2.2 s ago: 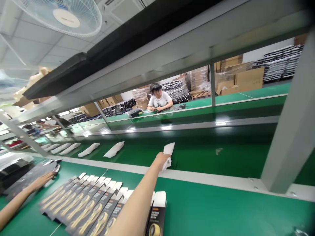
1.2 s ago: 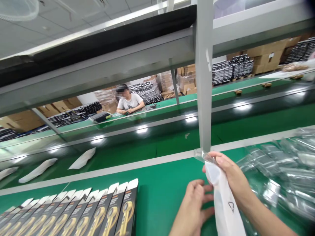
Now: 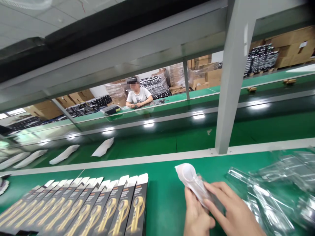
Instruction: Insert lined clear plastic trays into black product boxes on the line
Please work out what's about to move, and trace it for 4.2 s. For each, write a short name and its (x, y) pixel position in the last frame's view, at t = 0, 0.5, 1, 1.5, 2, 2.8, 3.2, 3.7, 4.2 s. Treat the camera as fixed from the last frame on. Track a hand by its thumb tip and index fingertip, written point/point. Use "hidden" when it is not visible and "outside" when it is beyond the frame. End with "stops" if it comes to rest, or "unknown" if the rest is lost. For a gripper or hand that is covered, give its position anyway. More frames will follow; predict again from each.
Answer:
white paper-wrapped item: (195, 184) (203, 190) (211, 193) (220, 197) (225, 226) (227, 228) (228, 228) (226, 232) (225, 230)
clear plastic tray: (199, 187) (206, 192) (214, 193) (222, 194) (228, 222) (230, 225) (230, 225) (229, 228) (228, 226)
black product box: (137, 207) (137, 207) (140, 193) (158, 207) (182, 235) outside outside stops
left hand: (217, 211)/(196, 177) (207, 195)/(196, 180) (156, 200)/(143, 186) (157, 221)/(149, 195) outside/(182, 216) outside/(184, 217) outside/(186, 217) outside/(187, 221) outside/(187, 220)
right hand: (207, 199)/(202, 185) (210, 210)/(207, 183) unknown

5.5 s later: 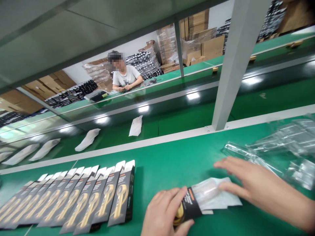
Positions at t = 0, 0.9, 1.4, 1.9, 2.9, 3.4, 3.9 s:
white paper-wrapped item: (216, 195) (196, 115) (202, 112) stops
clear plastic tray: (208, 191) (192, 116) (199, 114) (199, 114) hidden hidden hidden
black product box: (185, 207) (170, 105) (222, 120) stops
white paper-wrapped item: (136, 126) (136, 126) (145, 125) (147, 139) (202, 200) (207, 189) (197, 192)
clear plastic tray: hidden hidden hidden (215, 153) (200, 189) (205, 182) (201, 185)
left hand: (191, 222)/(186, 191) (178, 121)/(178, 113) (149, 121)/(147, 123) (158, 136)/(155, 132) (234, 223)/(207, 154) (209, 186)/(207, 173) (208, 196)/(196, 166)

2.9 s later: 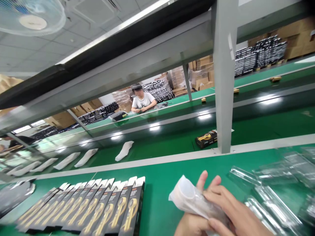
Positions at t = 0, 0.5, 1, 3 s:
white paper-wrapped item: (197, 202) (203, 198) (196, 200) (204, 196)
clear plastic tray: (202, 203) (208, 199) (205, 203) (214, 196)
black product box: (133, 208) (133, 208) (133, 208) (176, 221)
left hand: (228, 234)/(209, 172) (210, 202)/(210, 191) (210, 212)/(200, 185) outside/(166, 201)
right hand: (212, 216)/(202, 198) (219, 217)/(213, 195) (215, 213)/(203, 190) (215, 199)/(210, 191)

